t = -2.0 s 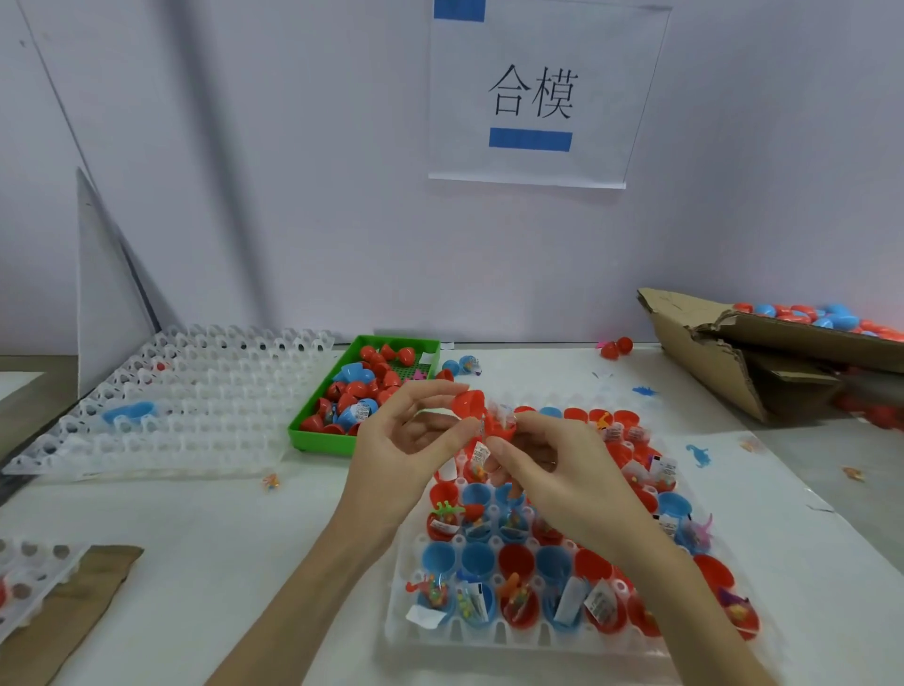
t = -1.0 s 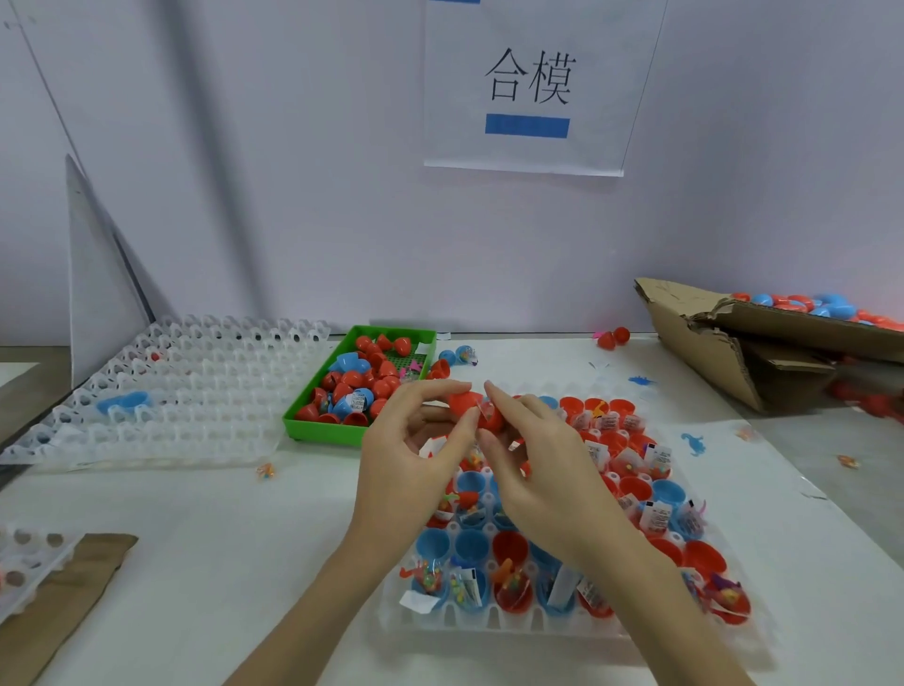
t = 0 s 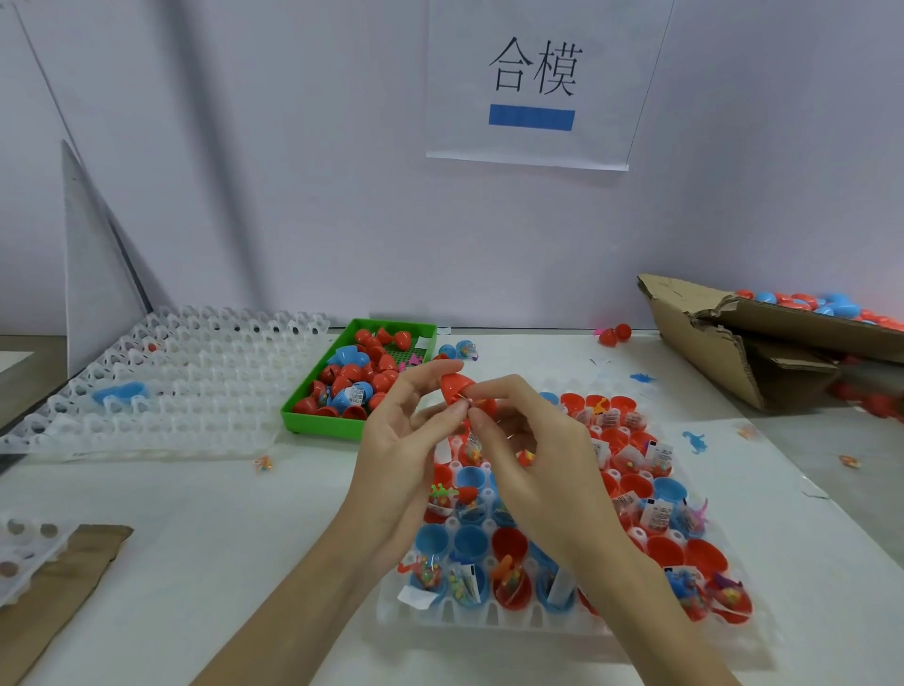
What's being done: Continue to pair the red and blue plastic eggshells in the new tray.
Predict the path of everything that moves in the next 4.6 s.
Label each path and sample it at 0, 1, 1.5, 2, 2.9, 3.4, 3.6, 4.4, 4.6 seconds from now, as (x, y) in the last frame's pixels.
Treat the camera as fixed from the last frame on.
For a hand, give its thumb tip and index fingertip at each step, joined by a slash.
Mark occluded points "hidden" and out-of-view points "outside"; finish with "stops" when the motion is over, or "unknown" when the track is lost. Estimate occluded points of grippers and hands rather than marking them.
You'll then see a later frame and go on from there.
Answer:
left hand: (464, 403)/(463, 364) (467, 397)/(465, 346) (462, 403)/(467, 347) (451, 379)/(457, 351) (445, 387)/(454, 347) (468, 404)/(463, 360) (465, 401)/(464, 365) (463, 407)/(464, 353) (466, 401)/(462, 366)
right hand: (474, 417)/(463, 398) (466, 422)/(464, 391) (458, 422)/(455, 384) (446, 430)/(454, 382) (475, 413)/(476, 365) (472, 419)/(478, 375) (469, 422)/(476, 370) (468, 418)/(483, 379) (472, 416)/(477, 372)

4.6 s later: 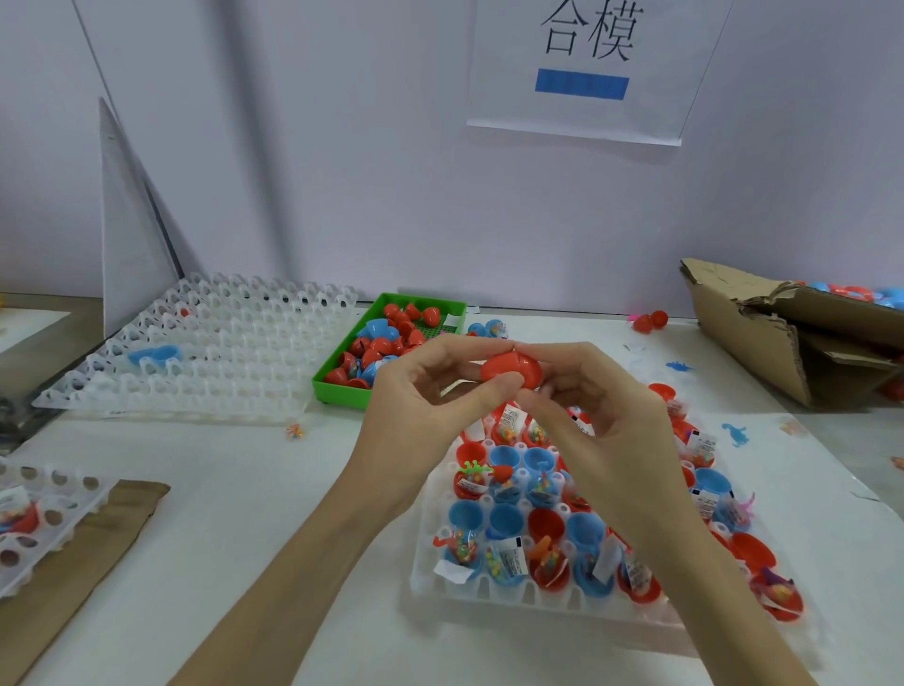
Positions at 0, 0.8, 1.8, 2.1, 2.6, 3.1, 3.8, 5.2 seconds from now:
red plastic eggshell: (510, 372) (484, 389) (507, 378) (505, 377) (507, 381) (521, 385) stops
left hand: (515, 376)/(509, 340) (488, 393)/(484, 372) (508, 398)/(492, 349) (508, 389)/(502, 352) (511, 385)/(508, 355) (528, 388)/(519, 376) (520, 369)/(540, 385) (519, 369)/(565, 389)
right hand: (520, 391)/(528, 346) (499, 412)/(502, 373) (523, 399)/(522, 350) (524, 397)/(523, 350) (522, 395)/(520, 356) (513, 416)/(516, 363) (498, 408)/(516, 354) (506, 408)/(519, 350)

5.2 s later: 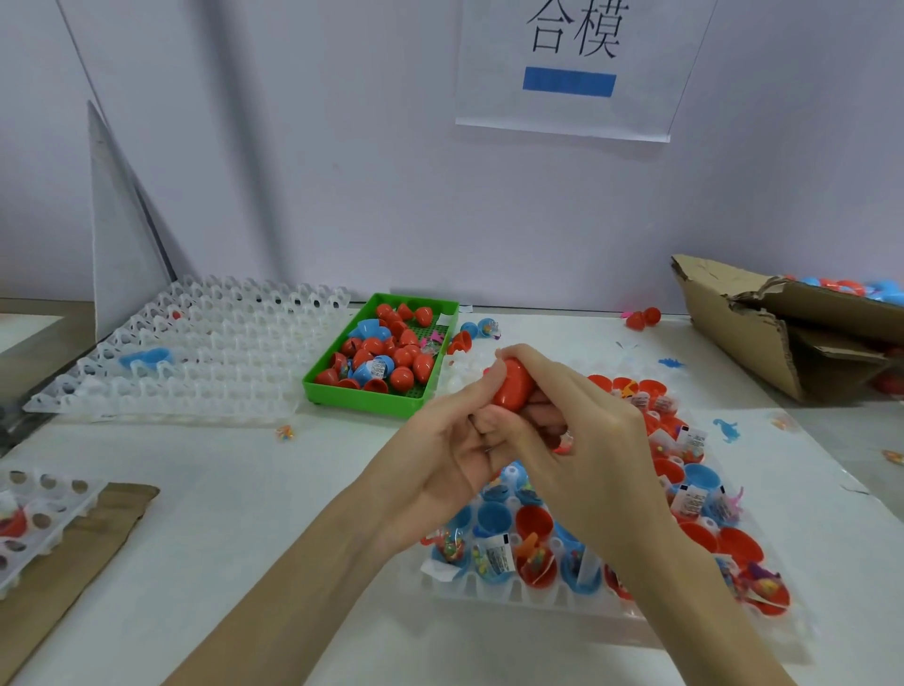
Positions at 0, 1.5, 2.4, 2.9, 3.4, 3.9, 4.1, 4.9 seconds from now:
red plastic eggshell: (511, 385) (510, 382) (503, 387) (769, 263) (769, 263) (769, 263) (769, 263) hidden
red plastic eggshell: hidden hidden hidden (494, 379) (494, 379) (493, 379) (497, 359) (499, 363)
left hand: (503, 366)/(549, 386) (494, 353)/(530, 389) (504, 366)/(490, 379) (443, 365)/(436, 381) (461, 406)/(463, 392) (462, 397)/(470, 375) (459, 389)/(464, 369) (491, 382)/(493, 364)
right hand: (490, 406)/(504, 347) (489, 404)/(502, 351) (487, 404)/(489, 343) (637, 276)/(627, 271) (520, 346)/(499, 345) (495, 357)/(498, 358) (507, 335)/(507, 338) (510, 357)/(514, 342)

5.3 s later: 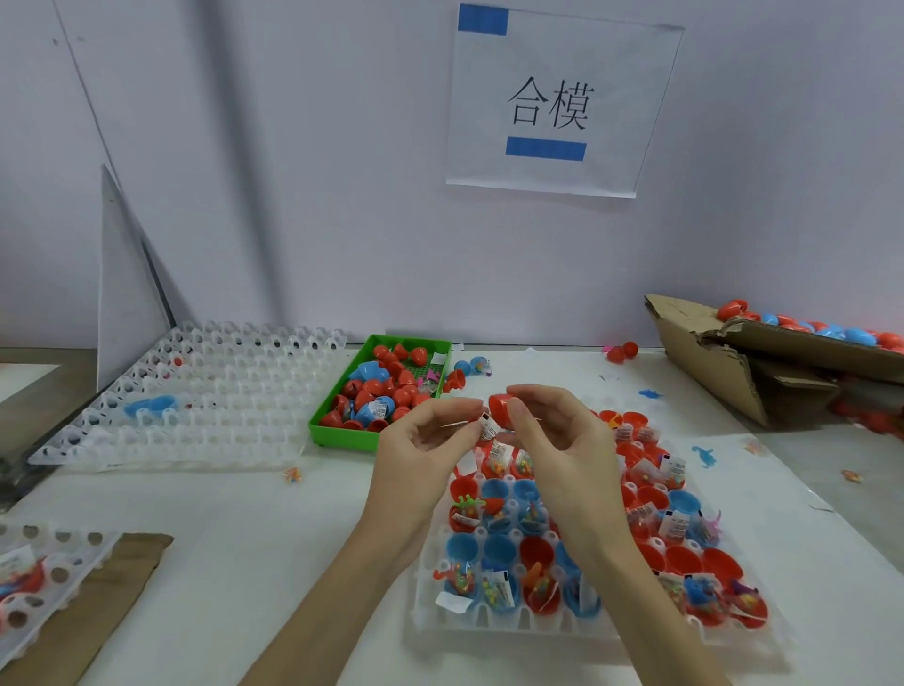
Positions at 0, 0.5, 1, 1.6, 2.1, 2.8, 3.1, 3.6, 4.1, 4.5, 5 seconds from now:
red plastic eggshell: (496, 414) (489, 412) (493, 403) (505, 412) (498, 415) (658, 285) hidden hidden hidden hidden hidden
blue plastic eggshell: (516, 420) (516, 420) (516, 420) (516, 420) (516, 420) (516, 420) (516, 420) (517, 418) (489, 414) (490, 423) (477, 410)
left hand: (475, 422)/(479, 403) (463, 401)/(487, 402) (483, 415)/(478, 382) (495, 414)/(503, 409) (491, 404)/(512, 423) (442, 392)/(456, 449) (432, 386)/(447, 445) (413, 383)/(434, 445) (478, 417)/(466, 403) (471, 428)/(470, 416) (459, 422)/(460, 412)
right hand: (511, 403)/(511, 386) (488, 424)/(495, 389) (503, 413)/(506, 376) (489, 433)/(507, 380) (477, 435)/(496, 373) (665, 274)/(610, 280) (561, 355)/(551, 352) (515, 397)/(514, 397) (501, 392)/(497, 398) (515, 405)/(516, 403) (487, 405)/(485, 381)

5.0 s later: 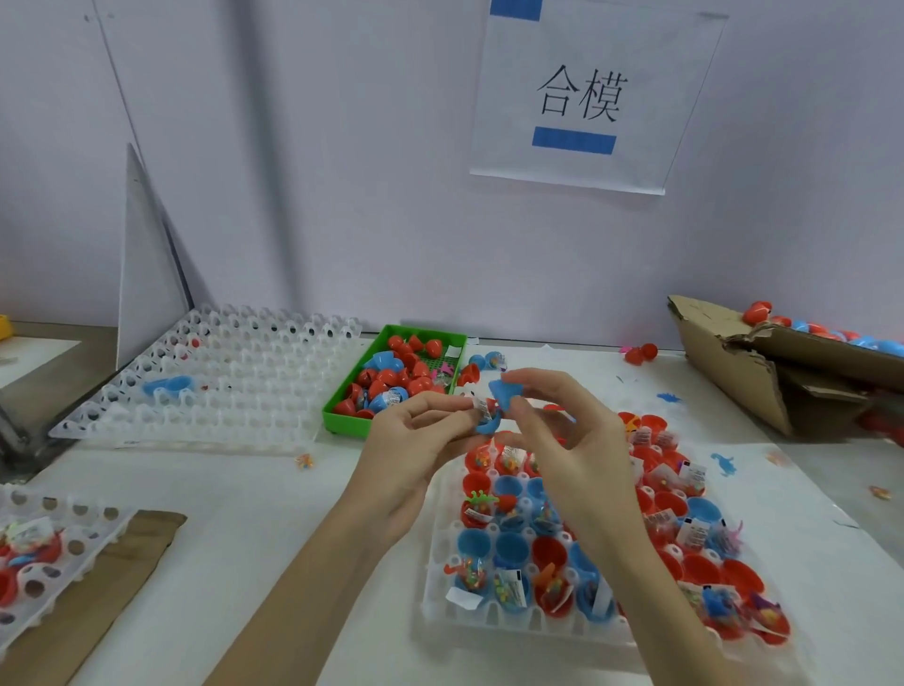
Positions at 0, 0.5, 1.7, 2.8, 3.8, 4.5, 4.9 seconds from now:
left hand: (475, 416)/(477, 406) (486, 399)/(490, 391) (483, 402)/(489, 384) (485, 426)/(481, 406) (508, 425)/(501, 387) (500, 416)/(492, 363) (498, 421)/(497, 371)
right hand: (506, 401)/(506, 376) (503, 411)/(505, 379) (509, 397)/(515, 367) (482, 422)/(490, 382) (522, 397)/(521, 374) stops

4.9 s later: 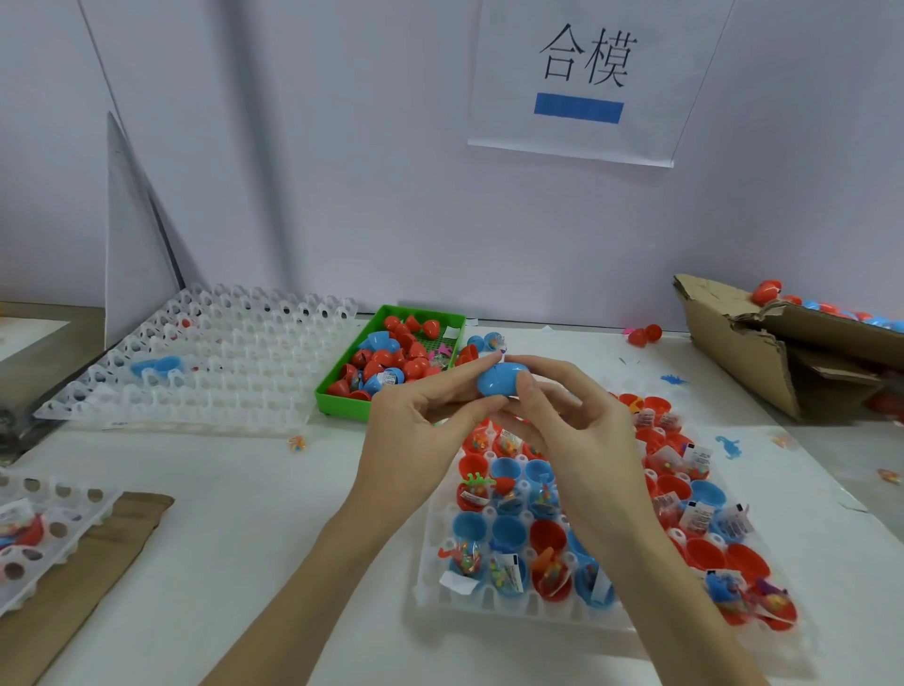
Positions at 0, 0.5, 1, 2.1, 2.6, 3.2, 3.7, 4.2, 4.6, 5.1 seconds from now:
blue plastic eggshell: (503, 380) (510, 390) (503, 395) (506, 390) (505, 383) (508, 400) (525, 384) (880, 300) hidden hidden
red plastic eggshell: hidden hidden hidden hidden hidden hidden hidden (558, 400) (560, 399) (526, 385)
left hand: (496, 400)/(495, 348) (498, 414)/(495, 363) (501, 412)/(494, 376) (510, 408)/(501, 359) (504, 404)/(503, 344) (495, 392)/(500, 392) (451, 358)/(437, 358) (442, 369)/(448, 380) (416, 359)/(430, 375) (532, 438)/(508, 378)
right hand: (523, 375)/(515, 353) (485, 406)/(491, 373) (480, 411)/(482, 370) (523, 373)/(469, 384) (495, 387)/(491, 352) (476, 412)/(508, 388) (525, 383)/(526, 369) (573, 375)/(561, 374) (554, 384)/(553, 381) (543, 360)/(533, 365)

